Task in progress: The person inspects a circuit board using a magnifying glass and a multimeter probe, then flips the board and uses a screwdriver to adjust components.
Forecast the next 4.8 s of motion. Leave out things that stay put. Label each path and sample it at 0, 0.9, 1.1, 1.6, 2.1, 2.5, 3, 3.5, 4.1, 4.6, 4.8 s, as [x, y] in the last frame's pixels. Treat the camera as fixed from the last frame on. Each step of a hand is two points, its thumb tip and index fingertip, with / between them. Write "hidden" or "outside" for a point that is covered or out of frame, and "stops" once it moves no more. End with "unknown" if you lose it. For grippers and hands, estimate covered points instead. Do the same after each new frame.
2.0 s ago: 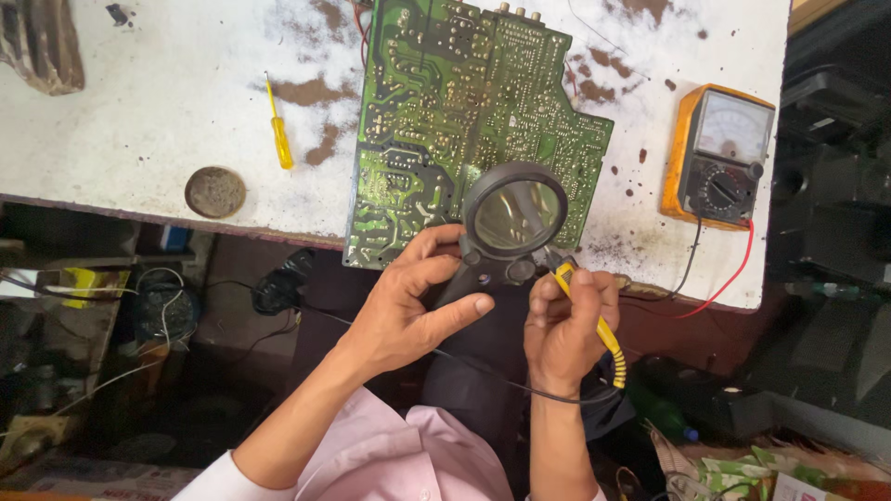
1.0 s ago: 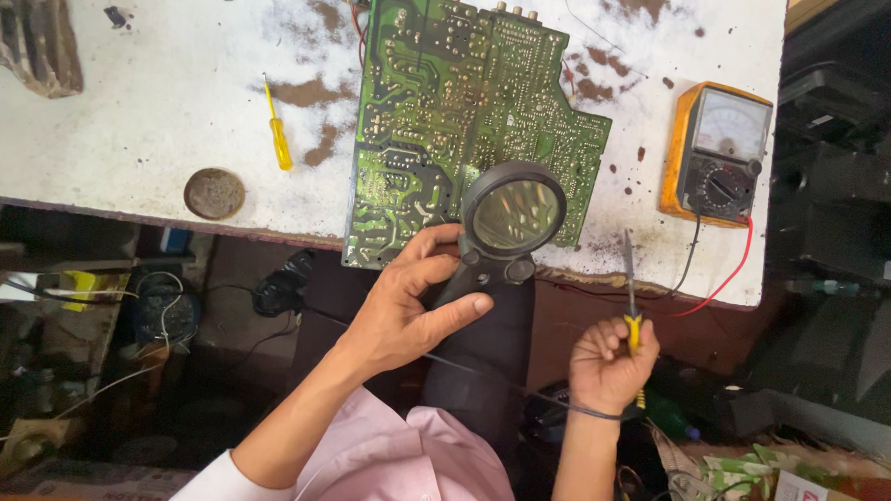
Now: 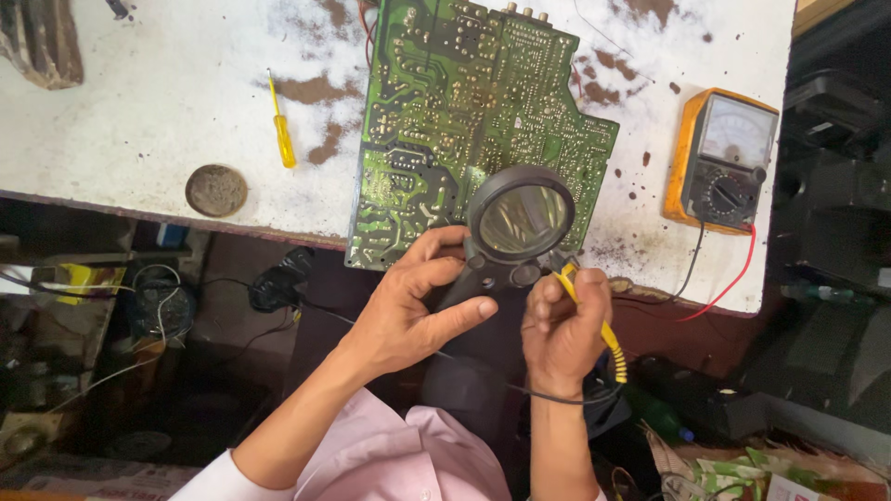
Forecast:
yellow-handled soldering iron: [568, 276] [568, 278] [569, 279] [604, 312] [606, 309] [571, 279] [563, 276] [606, 312] [589, 293] [569, 281] [569, 282]
right hand: [590, 277]/[579, 280] [590, 279]/[581, 287] [588, 278]/[580, 286] [625, 320]/[619, 325] [627, 315]/[621, 316] [591, 278]/[583, 286] [585, 275]/[578, 278] [629, 319]/[620, 325] [613, 298]/[605, 304] [589, 281]/[581, 288] [589, 280]/[582, 288]

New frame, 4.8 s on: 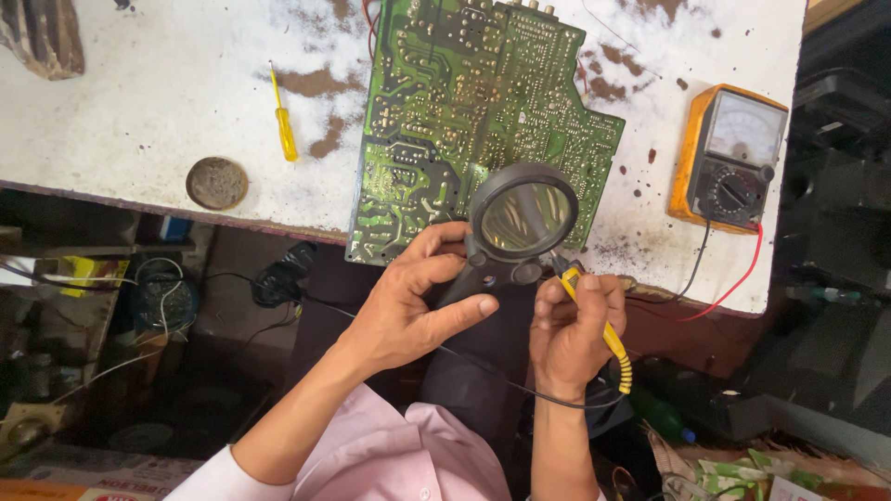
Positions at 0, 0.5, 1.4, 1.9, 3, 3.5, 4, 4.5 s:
yellow-handled soldering iron: [572, 280] [561, 283] [580, 283] [571, 277] [641, 329] [574, 277] [570, 274] [573, 293]
right hand: [592, 279]/[585, 286] [578, 288]/[575, 293] [602, 284]/[598, 288] [593, 274]/[581, 287] [667, 330]/[643, 329] [595, 278]/[589, 283] [593, 273]/[585, 279] [587, 297]/[587, 305]

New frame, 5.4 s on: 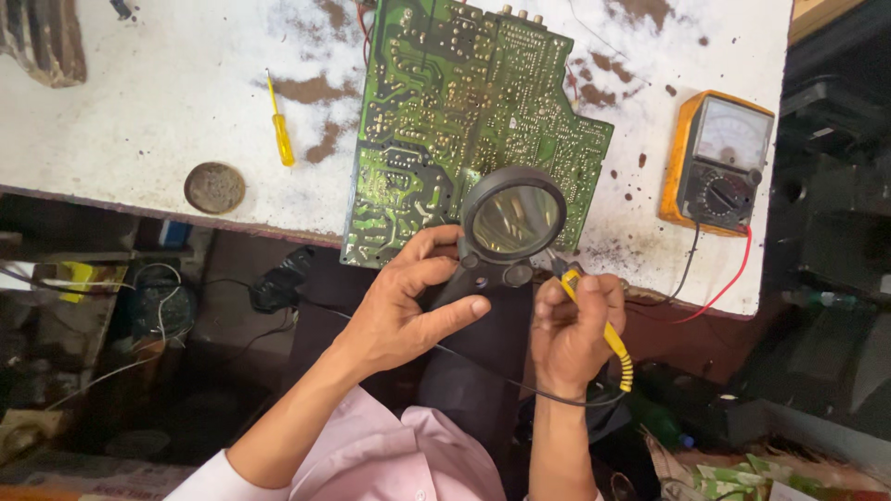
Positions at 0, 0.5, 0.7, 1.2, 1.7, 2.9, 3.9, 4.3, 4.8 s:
yellow-handled soldering iron: [572, 281] [567, 278] [563, 281] [562, 283] [566, 283] [567, 285] [562, 277] [571, 285] [633, 337]
right hand: [593, 281]/[585, 288] [589, 280]/[582, 280] [582, 279]/[578, 286] [584, 281]/[579, 293] [587, 283]/[580, 295] [588, 288]/[580, 295] [583, 275]/[574, 288] [592, 289]/[587, 300] [659, 335]/[634, 338]

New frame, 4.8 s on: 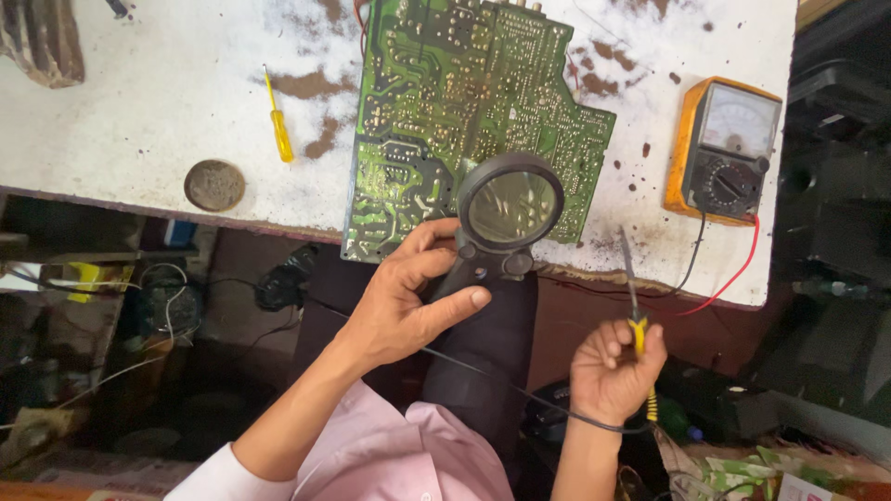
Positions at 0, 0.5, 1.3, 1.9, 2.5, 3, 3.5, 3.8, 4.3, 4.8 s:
yellow-handled soldering iron: [639, 330] [566, 269] [560, 271] [613, 307] [585, 278] [571, 265] [570, 264] [566, 269] stops
right hand: [665, 328]/[640, 331] [587, 267]/[579, 279] [582, 271]/[577, 287] [638, 303]/[619, 312] [608, 281]/[601, 286] [592, 263]/[582, 274] [593, 262]/[585, 272] [588, 267]/[584, 285] stops

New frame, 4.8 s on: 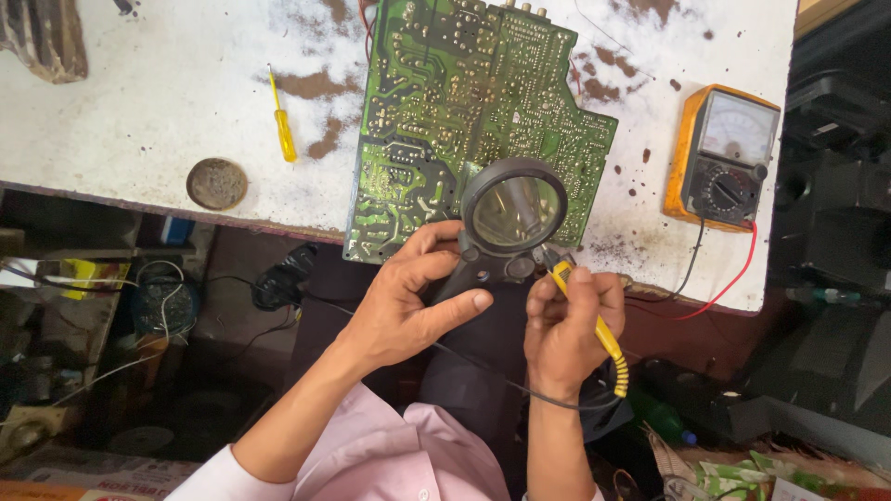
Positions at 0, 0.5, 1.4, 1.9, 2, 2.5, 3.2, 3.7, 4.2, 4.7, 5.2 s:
yellow-handled soldering iron: [562, 273] [627, 333] [567, 276] [565, 273] [563, 273] [620, 320] [572, 277] [564, 272] [578, 291] [627, 326] [569, 274]
right hand: [587, 270]/[579, 288] [653, 326]/[628, 335] [591, 275]/[580, 286] [590, 271]/[581, 281] [588, 272]/[579, 280] [647, 319]/[627, 330] [592, 276]/[587, 287] [588, 272]/[579, 276] [600, 296]/[588, 304] [653, 326]/[632, 336] [592, 271]/[582, 285]

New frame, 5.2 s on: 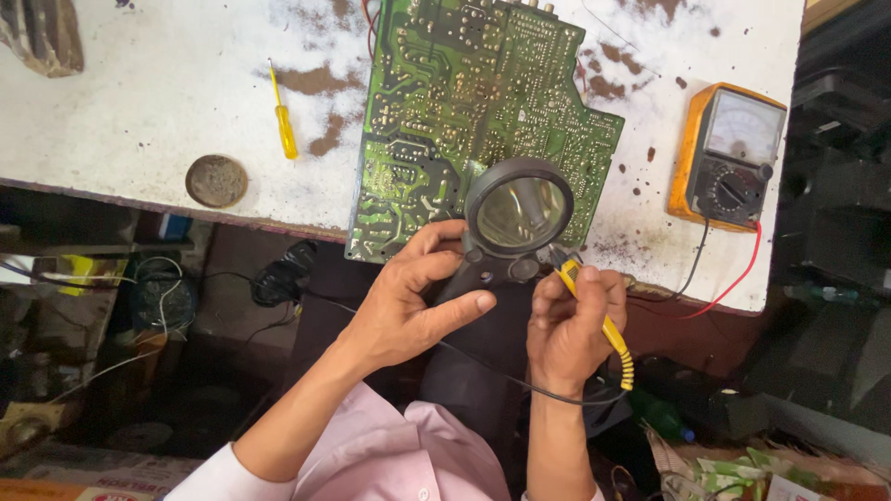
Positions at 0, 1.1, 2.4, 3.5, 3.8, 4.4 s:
yellow-handled soldering iron: [571, 273] [568, 276] [621, 323] [562, 274] [561, 288] [616, 318]
right hand: [595, 270]/[584, 284] [592, 277]/[582, 289] [648, 323]/[624, 329] [588, 275]/[579, 279] [580, 293]/[575, 306] [639, 321]/[623, 326]

